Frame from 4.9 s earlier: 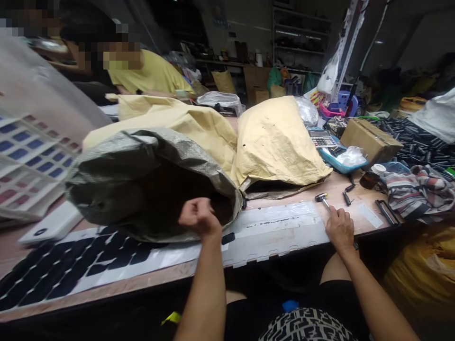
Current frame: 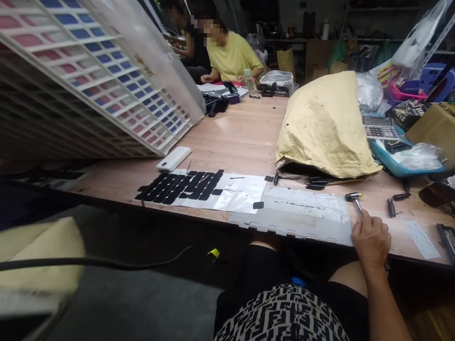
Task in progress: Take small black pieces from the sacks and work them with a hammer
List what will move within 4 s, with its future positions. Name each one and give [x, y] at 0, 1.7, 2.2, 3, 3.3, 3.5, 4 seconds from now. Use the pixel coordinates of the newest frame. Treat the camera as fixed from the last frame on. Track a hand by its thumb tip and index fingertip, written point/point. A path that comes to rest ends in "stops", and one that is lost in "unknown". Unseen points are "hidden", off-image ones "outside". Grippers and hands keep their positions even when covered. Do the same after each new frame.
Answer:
small hammer: [361, 212] [361, 216] [361, 214] [360, 216] [359, 217] [360, 219] [341, 240]
small black piece: [276, 178] [276, 178] [276, 178] [272, 177] [275, 156] [320, 210] [320, 221]
right hand: [360, 223]/[364, 211] [361, 222]/[365, 212] [361, 222]/[365, 212] [362, 224]/[365, 213] [361, 224]/[363, 214] [363, 226]/[363, 214] [347, 249]/[342, 230]

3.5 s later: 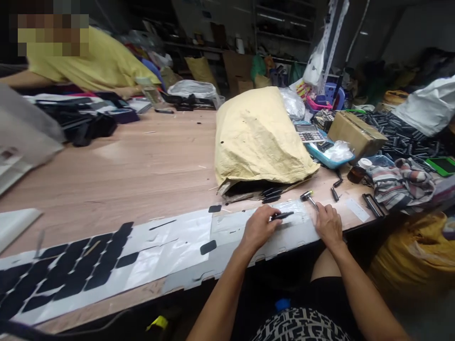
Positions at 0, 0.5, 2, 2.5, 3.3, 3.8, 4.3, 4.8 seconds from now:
small hammer: [316, 208] [307, 235] [315, 205] [316, 204] [316, 205] [316, 206] [316, 213] [305, 233]
small black piece: [282, 216] [285, 225] [315, 287] hidden hidden hidden hidden hidden
small black piece: [271, 200] [271, 200] [271, 200] [271, 200] [273, 199] [276, 201] [289, 222] [285, 222]
left hand: [278, 218]/[280, 213] [284, 228]/[285, 224] [303, 282]/[306, 278] [286, 264]/[283, 259] [280, 206]/[280, 203] [276, 204]/[277, 200] [287, 224]/[287, 221] [287, 223]/[288, 223]
right hand: [320, 213]/[317, 203] [313, 240]/[306, 226] [320, 207]/[317, 200] [319, 208]/[316, 200] [319, 209]/[316, 201] [319, 209]/[316, 202] [320, 218]/[314, 209] [311, 238]/[303, 228]

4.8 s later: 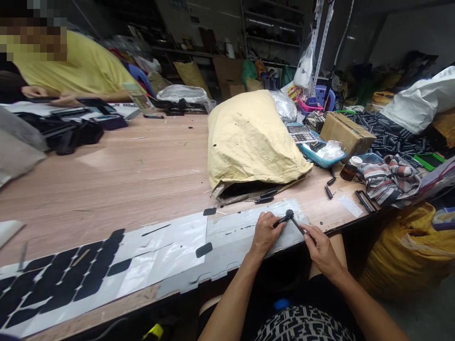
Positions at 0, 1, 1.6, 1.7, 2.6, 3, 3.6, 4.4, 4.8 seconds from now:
small hammer: [301, 229] [309, 204] stops
small black piece: [264, 200] [264, 200] [264, 200] [264, 200] [264, 200] [264, 200] [266, 199] [280, 218] [280, 219]
left hand: [284, 222]/[284, 222] [281, 218]/[281, 216] [281, 219]/[284, 220] [282, 219]/[284, 221] [283, 229]/[286, 227] [284, 269]/[287, 262] [266, 200]/[267, 196] [280, 220]/[279, 217] [280, 221]/[278, 214]
right hand: [306, 234]/[299, 225] [313, 207]/[309, 201] stops

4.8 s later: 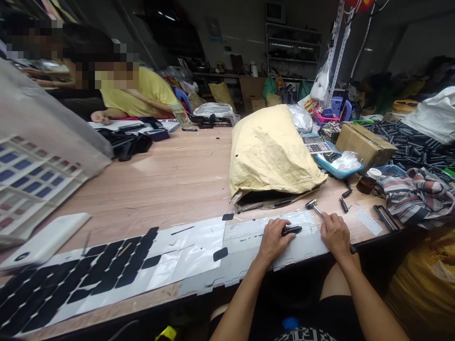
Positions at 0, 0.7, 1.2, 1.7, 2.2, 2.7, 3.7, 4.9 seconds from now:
small hammer: [321, 216] [322, 215] [322, 215] [321, 214] [321, 214] [322, 214] [321, 215] [302, 233]
right hand: [325, 221]/[323, 213] [326, 221]/[323, 213] [326, 221]/[323, 213] [326, 221]/[323, 212] [326, 221]/[323, 212] [326, 221]/[323, 212] [326, 220]/[322, 212] [307, 239]/[300, 229]

